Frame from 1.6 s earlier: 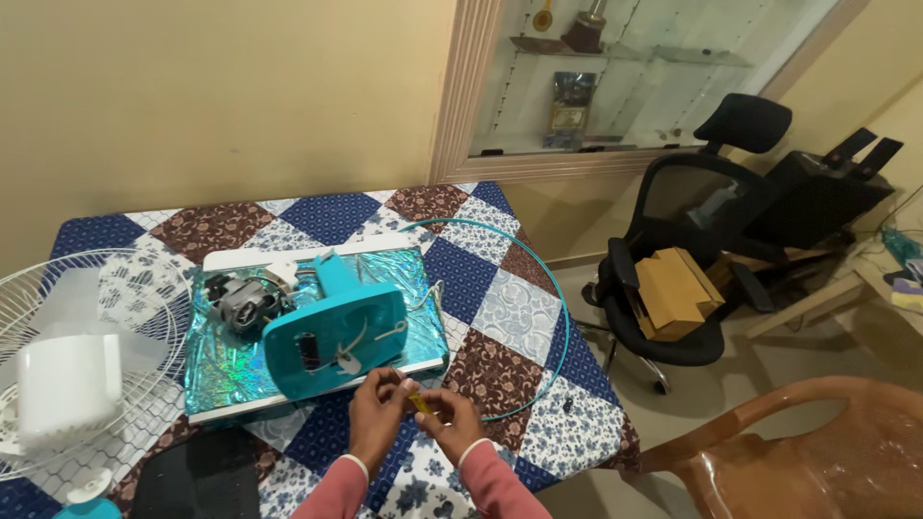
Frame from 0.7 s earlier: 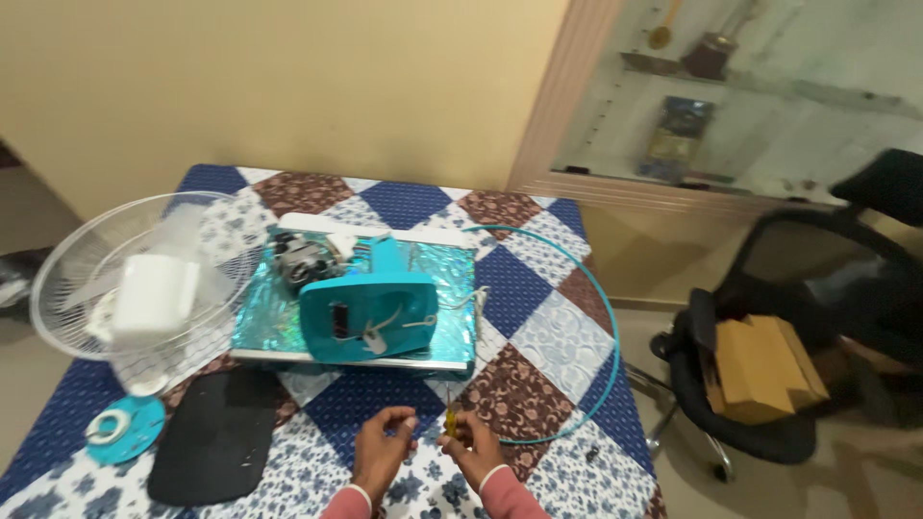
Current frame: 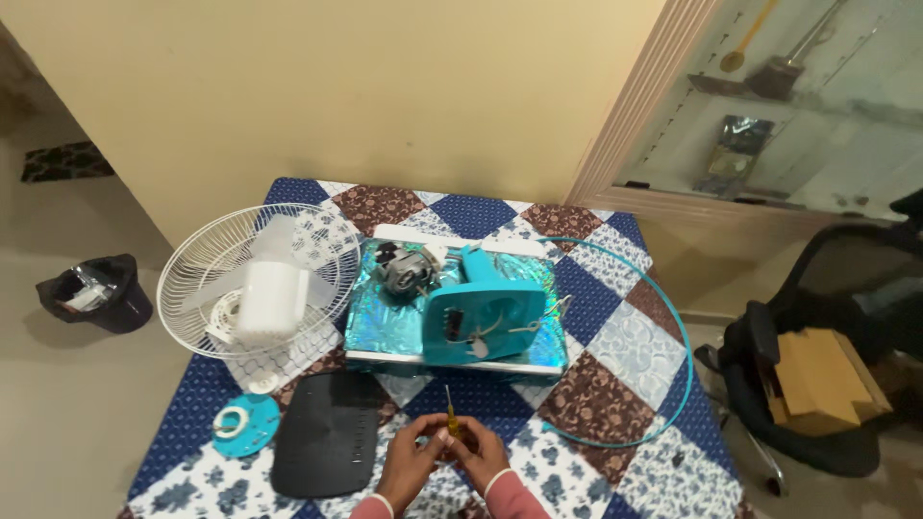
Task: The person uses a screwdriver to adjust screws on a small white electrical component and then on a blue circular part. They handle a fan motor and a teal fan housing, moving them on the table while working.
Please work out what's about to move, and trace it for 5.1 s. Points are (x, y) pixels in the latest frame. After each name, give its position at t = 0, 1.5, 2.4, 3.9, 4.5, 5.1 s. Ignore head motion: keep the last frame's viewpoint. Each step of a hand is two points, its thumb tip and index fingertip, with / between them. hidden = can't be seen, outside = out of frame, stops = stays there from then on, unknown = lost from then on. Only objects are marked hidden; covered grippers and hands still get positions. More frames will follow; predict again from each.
yellow-handled screwdriver: (451, 420) (384, 481) (334, 470) (315, 437) (300, 449) (301, 448)
left hand: (445, 432)/(448, 421) (376, 499)/(381, 479) (323, 483)/(329, 465) (234, 412)/(242, 408) (230, 426)/(239, 422) (242, 440)/(243, 439)
right hand: (446, 439)/(446, 428) (380, 508)/(385, 482) (325, 487)/(332, 469) (302, 454)/(311, 439) (288, 465)/(299, 449) (288, 465)/(298, 449)

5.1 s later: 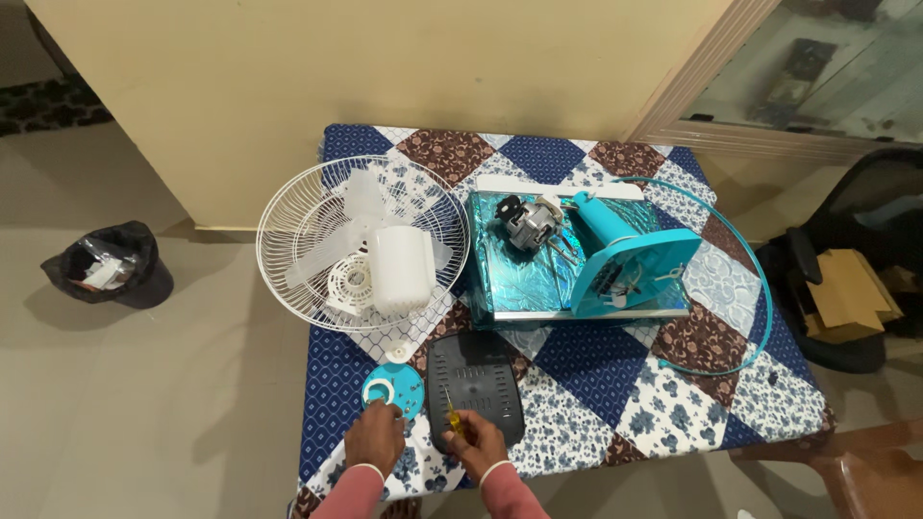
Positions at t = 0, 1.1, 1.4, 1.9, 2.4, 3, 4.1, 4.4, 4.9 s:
yellow-handled screwdriver: (453, 418) (476, 426) (476, 427) (473, 430) (474, 432) (480, 437) (439, 417) stops
left hand: (402, 420)/(397, 418) (394, 403)/(407, 397) (396, 403)/(406, 398) (380, 406)/(407, 387) (397, 392)/(397, 393) (398, 398)/(400, 396) (384, 405)/(391, 395) (385, 399)/(392, 389) (403, 392)/(403, 392)
right hand: (448, 436)/(449, 420) (468, 444)/(472, 429) (468, 443)/(470, 429) (468, 447)/(469, 433) (469, 449)/(471, 434) (474, 452)/(476, 437) (442, 427)/(441, 410) stops

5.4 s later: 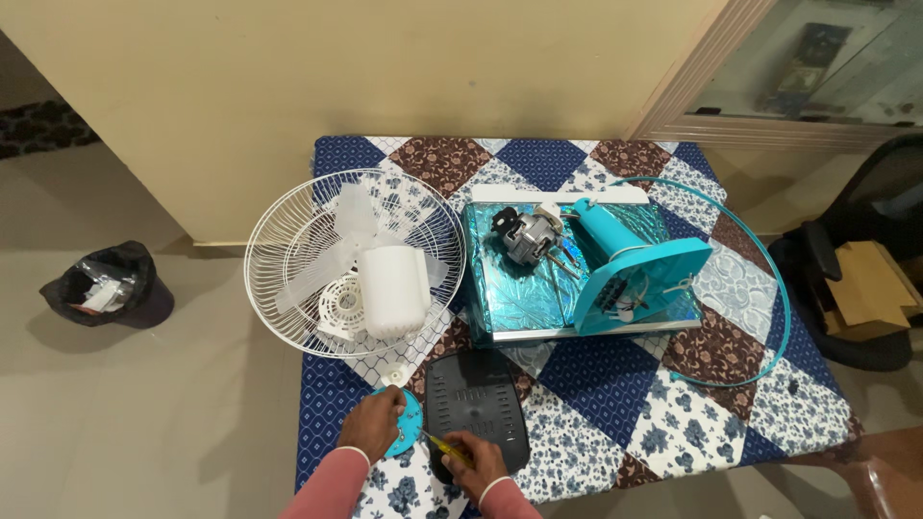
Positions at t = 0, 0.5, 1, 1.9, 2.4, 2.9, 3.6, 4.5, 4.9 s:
yellow-handled screwdriver: (443, 445) (444, 442) (446, 442) (446, 441) (433, 423) (432, 427) (445, 431) (444, 444) (447, 443)
left hand: (395, 406)/(397, 412) (382, 389)/(384, 390) (400, 412)/(398, 418) (385, 419)/(392, 410) (384, 427)/(390, 419) (386, 426)/(392, 421) (392, 425)/(398, 422) (392, 428)/(394, 427) (394, 419)/(399, 411)
right hand: (446, 456)/(445, 439) (446, 455)/(445, 439) (449, 455)/(449, 438) (450, 456)/(449, 439) (439, 432)/(438, 415) (438, 438)/(434, 420) (450, 443)/(447, 423) (448, 456)/(447, 436) (451, 455)/(450, 435)

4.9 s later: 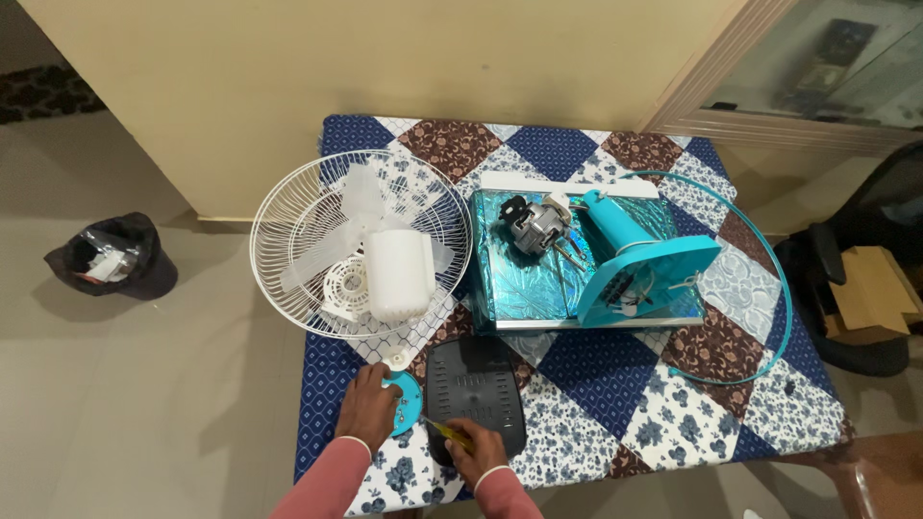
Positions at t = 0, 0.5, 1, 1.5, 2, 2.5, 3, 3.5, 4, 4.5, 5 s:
left hand: (395, 404)/(400, 396) (395, 403)/(402, 395) (394, 401)/(400, 397) (398, 396)/(401, 392) (395, 436)/(397, 422) (384, 435)/(389, 421) (386, 427)/(389, 428) (388, 418)/(391, 422) (382, 420)/(383, 423) (387, 431)/(385, 429) (394, 424)/(392, 422)

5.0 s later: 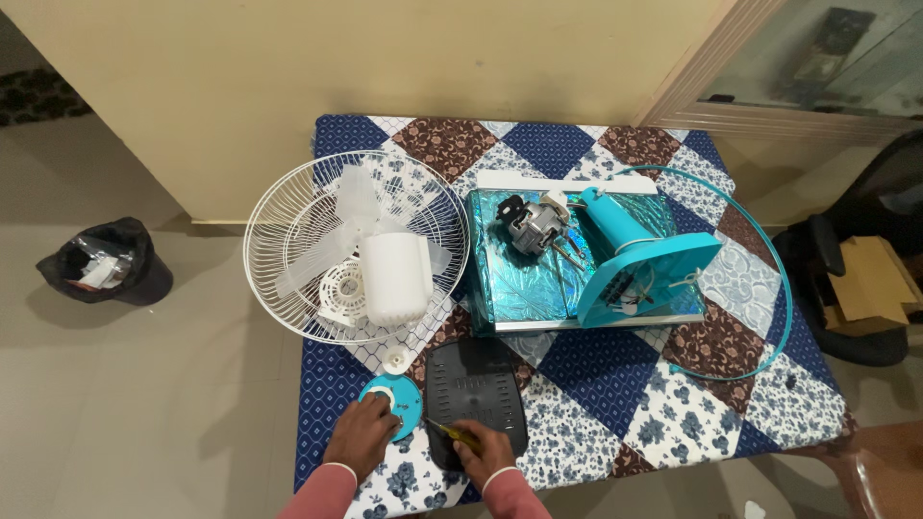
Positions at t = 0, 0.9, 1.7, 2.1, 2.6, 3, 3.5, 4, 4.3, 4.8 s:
yellow-handled screwdriver: (451, 432) (457, 431) (462, 432) (462, 431) (462, 432) (452, 426) (441, 414) (448, 414) (451, 414) (463, 415)
left hand: (396, 429)/(394, 427) (394, 428)/(389, 425) (396, 418)/(398, 409) (384, 421)/(389, 419) (388, 407)/(390, 402) (394, 410)/(397, 402) (400, 412)/(399, 407) (405, 408)/(400, 401) (409, 408)/(404, 403) (423, 421)/(421, 414)
right hand: (457, 444)/(454, 426) (461, 442)/(460, 424) (467, 443)/(466, 426) (467, 443)/(465, 425) (468, 443)/(466, 424) (457, 435)/(456, 417) (441, 422)/(441, 408) (447, 422)/(447, 406) (450, 421)/(448, 406) (464, 424)/(462, 406)

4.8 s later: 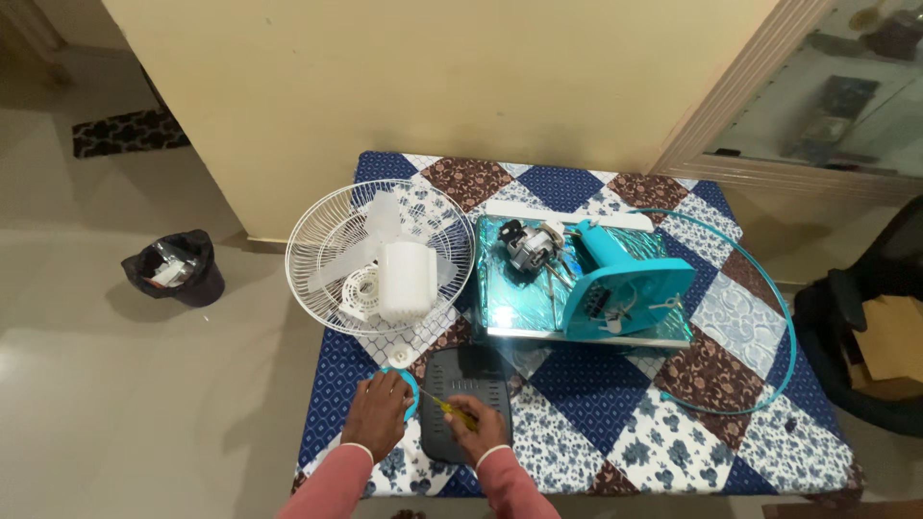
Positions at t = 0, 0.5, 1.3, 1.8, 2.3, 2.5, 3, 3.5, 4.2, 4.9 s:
yellow-handled screwdriver: (450, 409) (499, 418) (555, 441) (461, 413) (445, 406) (451, 404) (460, 397) (510, 380) (637, 366) (664, 332)
teal fan base housing: (622, 290) (622, 290) (622, 290) (622, 290) (622, 290) (622, 290) (622, 290) (622, 290) (628, 298) (661, 278)
left hand: (410, 403)/(408, 396) (452, 405)/(445, 400) (469, 427)/(466, 424) (402, 413)/(397, 407) (402, 401)/(400, 399) (394, 393)/(393, 394) (392, 385)/(390, 385) (451, 363)/(448, 359) (587, 329)/(569, 301) (639, 375)/(629, 325)
right hand: (449, 417)/(450, 401) (492, 424)/(491, 405) (548, 448)/(547, 430) (462, 424)/(460, 407) (446, 415)/(447, 402) (448, 413)/(447, 400) (457, 405)/(459, 391) (518, 386)/(509, 376) (613, 372)/(621, 363) (633, 329)/(649, 317)

